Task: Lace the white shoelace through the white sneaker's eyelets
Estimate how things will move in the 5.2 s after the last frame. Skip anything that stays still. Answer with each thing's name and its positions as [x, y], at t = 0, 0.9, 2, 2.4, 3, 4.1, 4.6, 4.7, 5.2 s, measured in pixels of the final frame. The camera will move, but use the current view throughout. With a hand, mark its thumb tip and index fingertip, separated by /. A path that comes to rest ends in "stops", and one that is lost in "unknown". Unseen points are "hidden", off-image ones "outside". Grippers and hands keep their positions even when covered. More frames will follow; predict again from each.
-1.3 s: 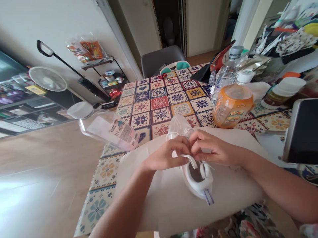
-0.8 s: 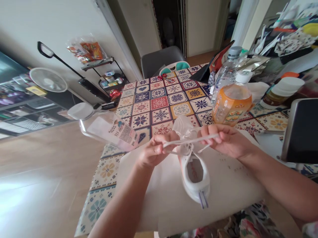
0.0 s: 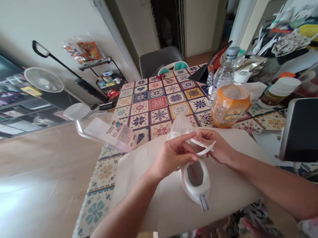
white shoelace: [198, 147] [193, 148] [190, 145] [194, 150] [189, 153] [190, 149] stops
left hand: [201, 159]/[199, 136] [196, 149]/[190, 147] [187, 142]/[179, 144] [162, 133]/[163, 133] [175, 163]/[177, 166] [189, 158]/[188, 159] [195, 155]/[186, 151] [194, 155]/[186, 153] [192, 152]/[184, 150]
right hand: [192, 139]/[202, 147] [192, 140]/[198, 145] [200, 147]/[199, 148] [229, 116]/[222, 124] [198, 150]/[212, 158] [194, 154]/[191, 149] [190, 154]/[193, 152] [191, 148]/[193, 150] [191, 154]/[192, 154]

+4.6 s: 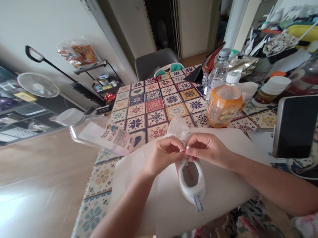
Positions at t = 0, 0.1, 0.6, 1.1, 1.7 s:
left hand: [190, 157]/[182, 153] [190, 156]/[182, 154] [187, 154]/[180, 151] [188, 154]/[183, 151] [180, 144]/[180, 146]
right hand: [186, 156]/[188, 153] [186, 150]/[189, 151] [187, 156]/[187, 155] [185, 155]/[186, 155] [190, 176]/[196, 179]

